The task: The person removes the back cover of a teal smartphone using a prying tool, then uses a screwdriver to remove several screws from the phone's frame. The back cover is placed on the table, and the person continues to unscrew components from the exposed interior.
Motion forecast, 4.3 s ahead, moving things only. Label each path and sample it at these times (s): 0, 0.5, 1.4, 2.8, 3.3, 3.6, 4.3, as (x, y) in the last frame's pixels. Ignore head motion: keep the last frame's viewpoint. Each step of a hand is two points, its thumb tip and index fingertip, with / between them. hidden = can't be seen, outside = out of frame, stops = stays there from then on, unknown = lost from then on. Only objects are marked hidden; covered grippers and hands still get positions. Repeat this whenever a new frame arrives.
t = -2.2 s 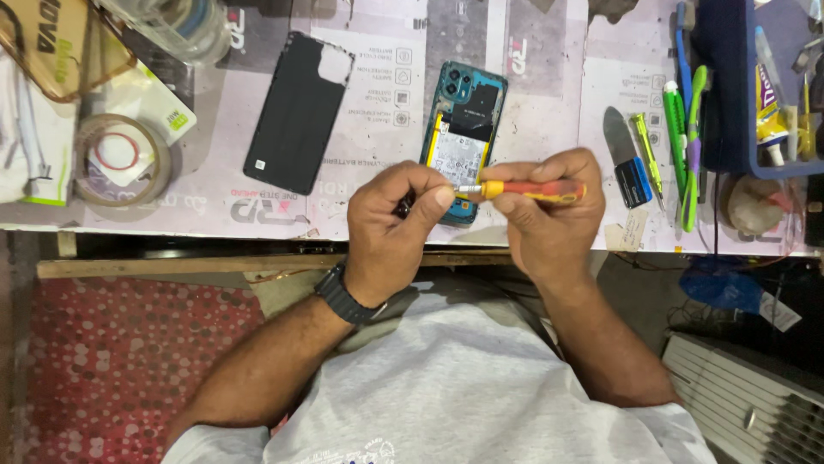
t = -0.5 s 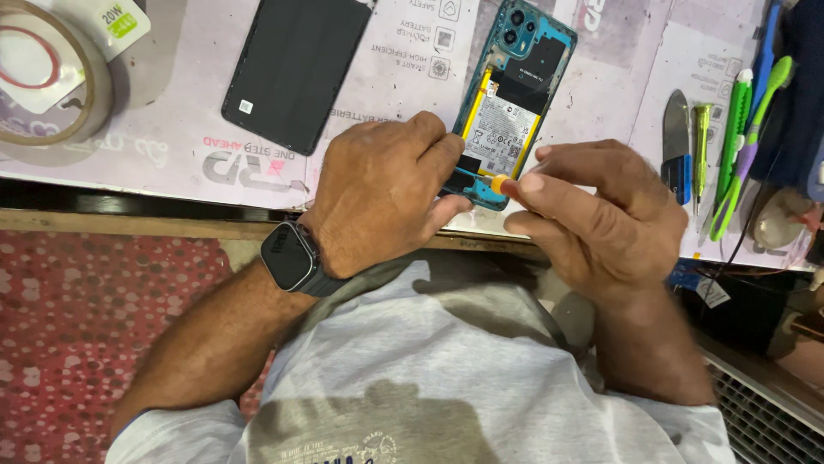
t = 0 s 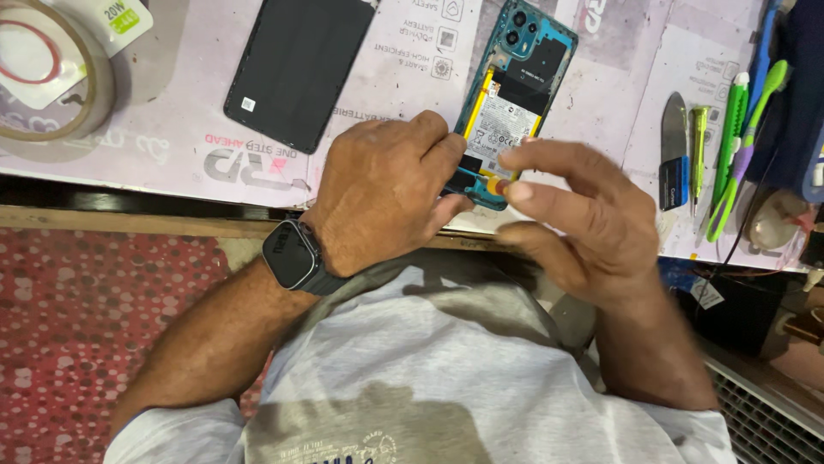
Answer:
red and yellow screwdriver: (505, 188) (596, 135) (681, 54) (668, 53) (717, 113) (677, 181) (693, 220)
small metal screwdriver bit: (470, 174) (529, 150) (597, 71) (599, 67) (597, 124) (603, 160) (683, 185)
left hand: (465, 211)/(460, 149) (470, 211)/(463, 156) (477, 216)/(477, 150) (474, 215)/(472, 150) (568, 157)/(577, 127) (621, 170)/(619, 160) (615, 139)/(578, 149)
right hand: (497, 238)/(517, 192) (604, 139)/(672, 99) (670, 59)/(768, 24) (672, 61)/(730, 19) (765, 127)/(795, 97) (680, 180)/(705, 167) (665, 222)/(684, 186)

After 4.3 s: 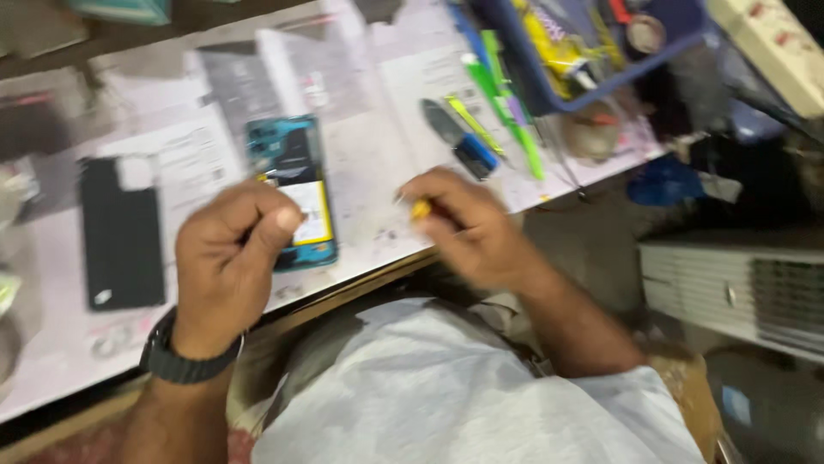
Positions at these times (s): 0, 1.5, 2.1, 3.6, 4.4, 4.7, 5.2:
red and yellow screwdriver: (431, 211) (455, 213) (426, 242) (510, 189) (408, 210) (401, 214) (389, 222)
small metal screwdriver bit: (398, 197) (437, 178) stops
small metal screwdriver bit: hidden hidden hidden (464, 199) (355, 220) (348, 227) (340, 236)
left hand: (293, 212)/(294, 225) (342, 209)/(354, 193) (358, 217)/(368, 198) (461, 216)/(464, 189) (348, 232)/(353, 214) (340, 235)/(348, 222) (345, 242)/(339, 225)
right hand: (416, 224)/(402, 196) (423, 212)/(427, 199) (381, 239)/(388, 226) (482, 204)/(481, 196) (407, 222)/(404, 204) (406, 220)/(397, 215) (388, 231)/(392, 220)

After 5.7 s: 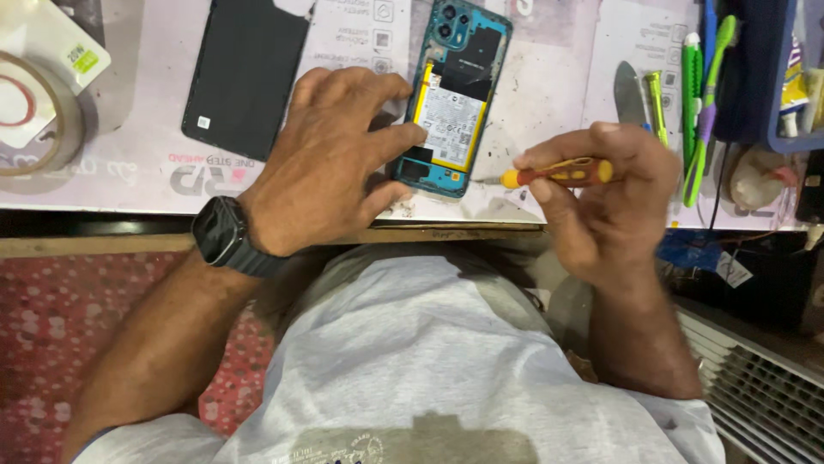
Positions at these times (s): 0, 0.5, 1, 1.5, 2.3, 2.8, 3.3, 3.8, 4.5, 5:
red and yellow screwdriver: (556, 173) (535, 161) (531, 158) (533, 158) (506, 158) (502, 151) (499, 153) (504, 146) (499, 152) (484, 166)
small metal screwdriver bit: (479, 180) (470, 165) (471, 164) (472, 165) (459, 152) (455, 141) (452, 140) (454, 143) (440, 152) (435, 154)
left hand: (404, 196)/(420, 137) (407, 186)/(415, 127) (408, 186)/(417, 126) (409, 186)/(417, 126) (408, 184)/(416, 119) (409, 180)/(416, 117) (408, 181)/(415, 118) (406, 181)/(413, 120) (405, 189)/(408, 111) (402, 180)/(408, 111)
right hand: (538, 182)/(603, 134) (521, 171)/(581, 146) (519, 168)/(576, 140) (520, 168)/(575, 140) (502, 177)/(534, 138) (507, 186)/(536, 151) (505, 198)/(521, 157) (532, 168)/(544, 124) (520, 168)/(544, 120) (489, 205)/(511, 162)

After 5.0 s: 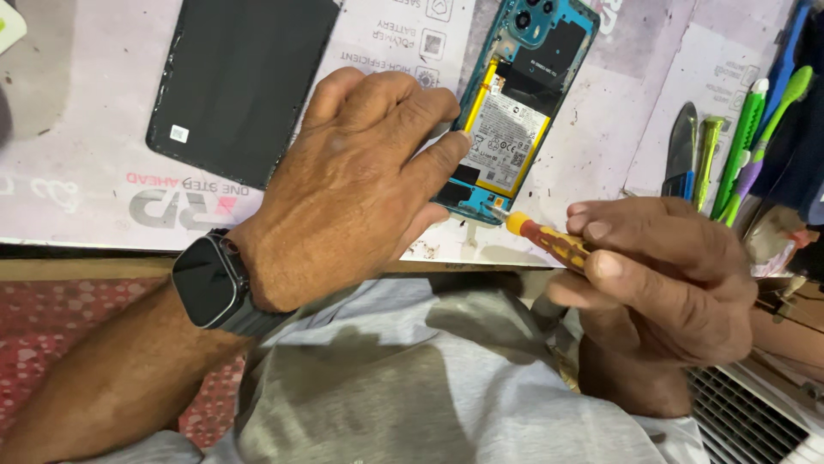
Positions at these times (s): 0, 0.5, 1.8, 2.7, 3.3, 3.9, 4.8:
red and yellow screwdriver: (551, 241) (546, 235) (543, 231) (606, 266) (593, 306) (597, 311) (687, 278)
small metal screwdriver bit: (491, 209) (484, 211) (481, 196) (590, 241) (655, 276) (662, 281) (683, 276)
left hand: (434, 219)/(461, 141) (433, 221)/(459, 143) (442, 230)/(460, 134) (610, 273)/(630, 236) (653, 304)/(662, 278) (645, 300)/(658, 279) (637, 259)/(641, 255)
right hand: (546, 286)/(593, 253) (544, 265)/(584, 242) (549, 266)/(579, 243) (641, 299)/(631, 271) (552, 311)/(568, 287) (563, 318)/(569, 299) (666, 250)/(686, 242)

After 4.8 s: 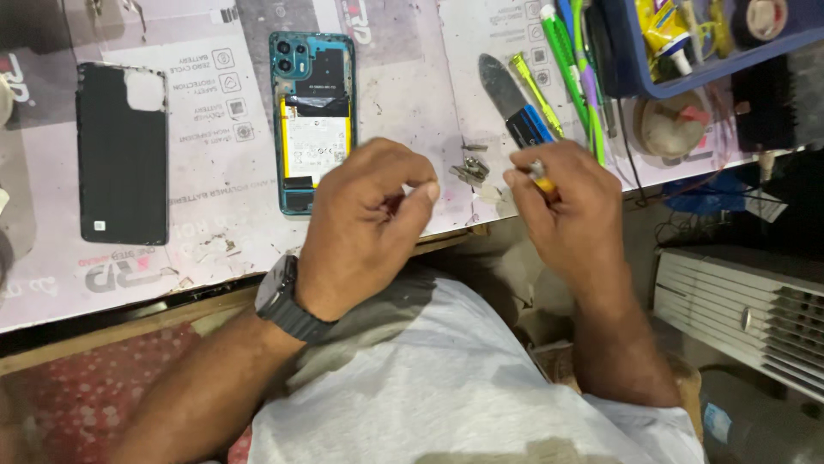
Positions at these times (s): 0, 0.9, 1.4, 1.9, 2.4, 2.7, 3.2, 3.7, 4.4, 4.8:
red and yellow screwdriver: (546, 186) (541, 167) (545, 189) (565, 187) (576, 197) (560, 208) (485, 233) (445, 242) (414, 237) (416, 230)
small metal screwdriver bit: (431, 183) hidden hidden hidden hidden hidden (439, 126) stops
small metal screwdriver bit: hidden hidden (505, 180) (513, 173) (532, 160) (523, 169) (436, 249) (415, 237) (381, 214) (384, 209)
left hand: (426, 189)/(426, 185) (475, 156)/(475, 138) (486, 166)/(489, 132) (501, 174)/(497, 133) (457, 124)/(460, 123) (500, 165)/(503, 141) (419, 255)/(437, 243) (398, 244)/(406, 240) (365, 210)/(364, 204) (368, 210)/(367, 207)
right hand: (513, 173)/(521, 158) (500, 175)/(501, 182) (543, 172)/(516, 182) (529, 188)/(517, 196) (536, 173)/(551, 170) (523, 180)/(545, 177) (461, 242)/(446, 242) (437, 227)/(418, 241) (397, 247)/(390, 205) (402, 243)/(403, 203)

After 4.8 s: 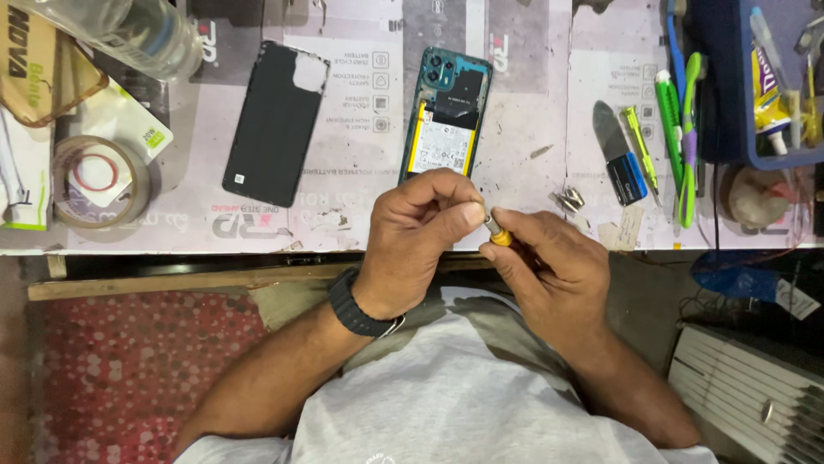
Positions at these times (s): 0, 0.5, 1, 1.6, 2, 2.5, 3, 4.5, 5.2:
red and yellow screwdriver: (507, 242) (514, 231) (542, 223) (517, 201) (515, 200) (508, 200) (480, 206) (497, 202) (490, 208)
small metal screwdriver bit: (487, 217) (490, 203) (493, 232) (463, 210) (463, 209) (457, 209) (439, 206) (450, 208) (450, 208)
left hand: (477, 213)/(476, 210) (488, 209)/(485, 210) (409, 229)/(406, 179) (410, 232)/(416, 184) stops
right hand: (489, 251)/(504, 216) (495, 237)/(520, 222) (535, 229)/(571, 192) (519, 200)/(568, 180) (518, 199)/(566, 179) (510, 202)/(546, 173) (487, 225)/(492, 183) (499, 208)/(529, 173) (503, 218)/(510, 192)

